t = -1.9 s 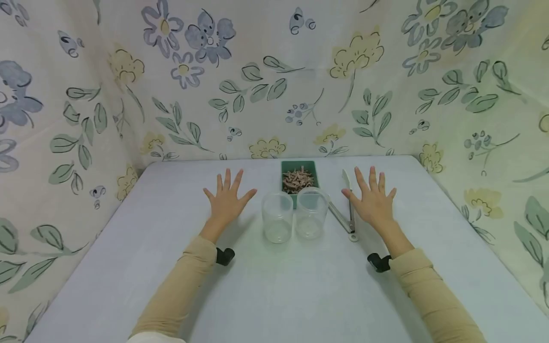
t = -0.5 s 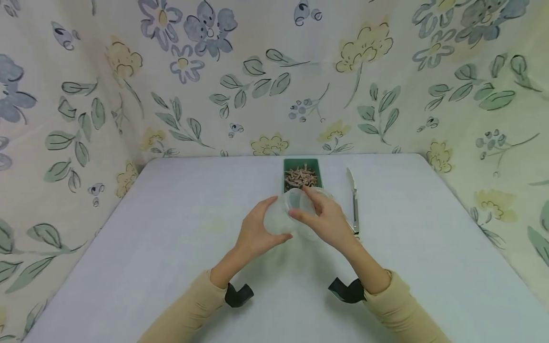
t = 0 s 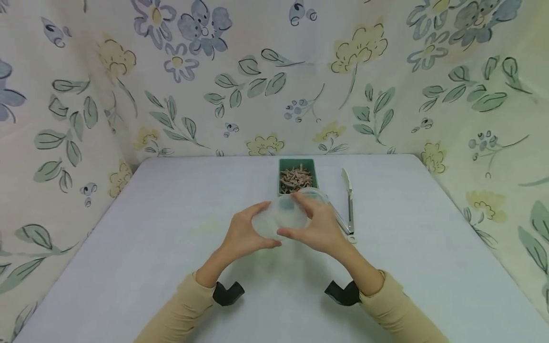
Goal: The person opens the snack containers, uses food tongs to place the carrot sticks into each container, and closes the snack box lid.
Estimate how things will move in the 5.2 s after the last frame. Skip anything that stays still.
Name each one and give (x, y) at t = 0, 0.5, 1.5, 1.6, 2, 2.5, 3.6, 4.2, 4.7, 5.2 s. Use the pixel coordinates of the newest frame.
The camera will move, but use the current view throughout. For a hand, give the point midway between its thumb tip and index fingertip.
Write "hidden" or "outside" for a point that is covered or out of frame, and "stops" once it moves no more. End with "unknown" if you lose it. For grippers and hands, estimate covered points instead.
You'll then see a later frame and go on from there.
clear plastic jar: (274, 223) (275, 230) (274, 232) (274, 228) (272, 237) (271, 238) (267, 213) stops
clear round lid: (290, 214) (288, 216) (290, 218) (289, 216) (288, 220) (297, 218) (265, 269) (270, 260) stops
left hand: (275, 224) (274, 227) (274, 230) (275, 227) (274, 232) (274, 235) (266, 215) stops
right hand: (284, 213) (284, 215) (283, 215) (284, 212) (281, 220) (291, 216) (259, 272) (261, 265) (269, 243) (308, 195)

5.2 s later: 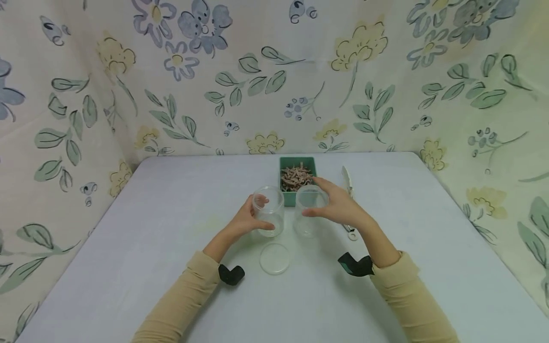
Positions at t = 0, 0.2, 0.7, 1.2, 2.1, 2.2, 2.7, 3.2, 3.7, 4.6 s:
clear plastic jar: (311, 213) (307, 213) (315, 215) (293, 229) (293, 223) (292, 224) (285, 228) (290, 248) (293, 220) (299, 256)
clear round lid: (312, 197) (310, 198) (324, 200) (306, 217) (308, 214) (308, 215) (302, 221) (304, 237) (306, 209) (317, 233)
left hand: (269, 213) (270, 212) (259, 195) (296, 225) (291, 224) (291, 225) (287, 231) (293, 249) (293, 224) (306, 246)
right hand: (309, 193) (309, 197) (321, 196) (303, 214) (304, 208) (303, 210) (298, 217) (298, 238) (312, 196) (312, 233)

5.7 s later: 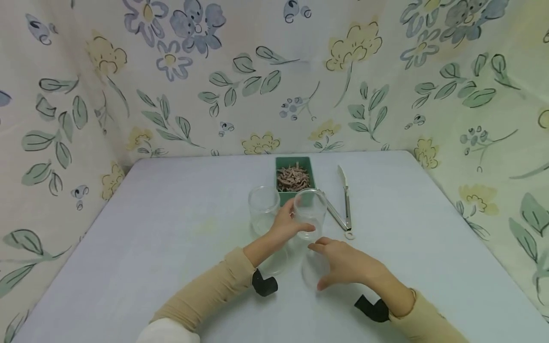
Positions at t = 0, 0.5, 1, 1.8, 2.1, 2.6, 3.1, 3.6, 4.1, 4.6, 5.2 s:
clear plastic jar: (264, 211) (264, 211) (264, 211) (264, 211) (264, 211) (265, 213) (260, 211) (250, 204) (252, 203) (256, 201) (256, 201)
metal tongs with white tips: (341, 205) (341, 205) (341, 205) (341, 205) (345, 207) (344, 204) (349, 193) (341, 163) (326, 168) (319, 167) (318, 168)
left hand: (307, 213) (306, 211) (306, 214) (249, 204) (253, 204) (265, 212) (258, 213) (245, 202) (248, 203) (252, 202) (253, 202)
right hand: (313, 269) (305, 268) (309, 261) (351, 192) (337, 193) (336, 191) (348, 188) (339, 172) (320, 176) (314, 179) (314, 181)

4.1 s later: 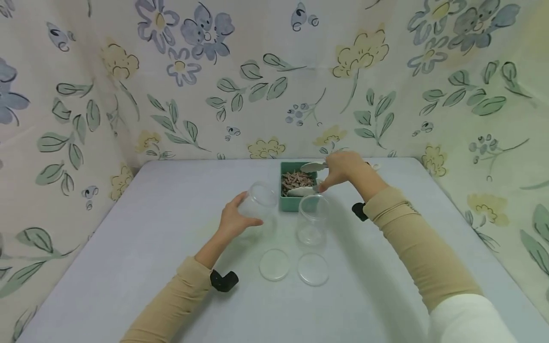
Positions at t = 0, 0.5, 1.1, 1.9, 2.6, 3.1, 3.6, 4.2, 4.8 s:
clear plastic jar: (256, 207) (260, 206) (260, 206) (257, 205) (257, 195) (259, 186) (266, 179) (271, 180) (266, 187)
metal tongs with white tips: (326, 175) (323, 176) (322, 178) (320, 179) (321, 180) (329, 170) (327, 164) (317, 161) (322, 146)
bunch of brownish carrot sticks: hidden hidden hidden (292, 179) (293, 178) (296, 163) (291, 159) (286, 172) (270, 186)
left hand: (252, 207) (256, 206) (258, 206) (255, 205) (254, 196) (257, 185) (264, 179) (271, 180) (267, 187)
right hand: (325, 182) (319, 184) (319, 186) (320, 187) (327, 186) (334, 179) (338, 174) (318, 163) (323, 150)

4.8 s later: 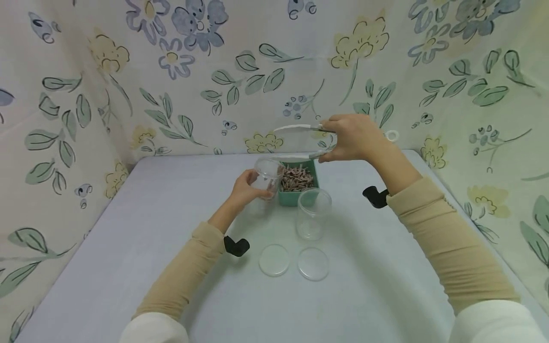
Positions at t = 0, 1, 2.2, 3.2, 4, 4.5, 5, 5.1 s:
clear plastic jar: (264, 183) (257, 196) (261, 201) (259, 195) (257, 195) (258, 190) stops
metal tongs with white tips: (321, 141) (309, 158) (308, 156) (311, 162) (318, 156) (327, 152) (317, 163) (317, 163)
bunch of brownish carrot sticks: (268, 181) (260, 206) (269, 213) (265, 202) (257, 202) (255, 195) stops
left hand: (265, 182) (257, 193) (259, 198) (259, 190) stops
right hand: (322, 145) (314, 159) (315, 158) (315, 165) (324, 162) (326, 155) (323, 168) (323, 169)

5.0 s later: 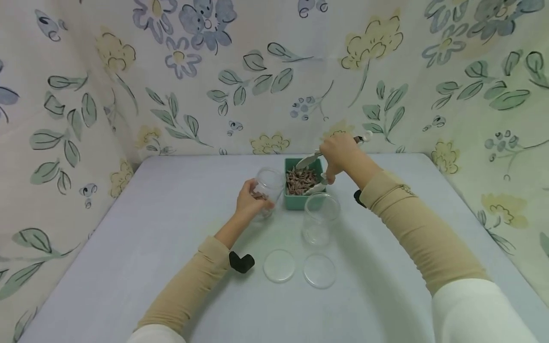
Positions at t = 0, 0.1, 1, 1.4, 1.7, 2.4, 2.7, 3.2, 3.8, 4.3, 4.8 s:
clear plastic jar: (267, 193) (268, 193) (269, 193) (268, 192) (269, 192) (269, 192) (268, 193) (268, 192) (268, 186) (269, 179) (277, 178)
metal tongs with white tips: (325, 167) (325, 166) (326, 170) (325, 175) (325, 178) (327, 179) (327, 178) (333, 170) (337, 164) (338, 155) (328, 149)
bunch of brownish carrot sticks: (262, 197) (262, 197) (263, 196) (263, 196) (264, 197) (264, 197) (263, 197) (263, 196) (263, 192) (263, 192) (272, 193)
bunch of brownish carrot sticks: hidden hidden hidden hidden (299, 181) (299, 179) (299, 179) (303, 170) (306, 160) (303, 150) (288, 138)
left hand: (265, 192) (265, 192) (268, 191) (268, 191) (268, 191) (267, 191) (268, 190) (266, 189) (267, 185) (266, 177) (274, 176)
right hand: (332, 172) (331, 173) (331, 174) (329, 179) (331, 184) (330, 185) (332, 184) (338, 177) (344, 166) (344, 158) (332, 152)

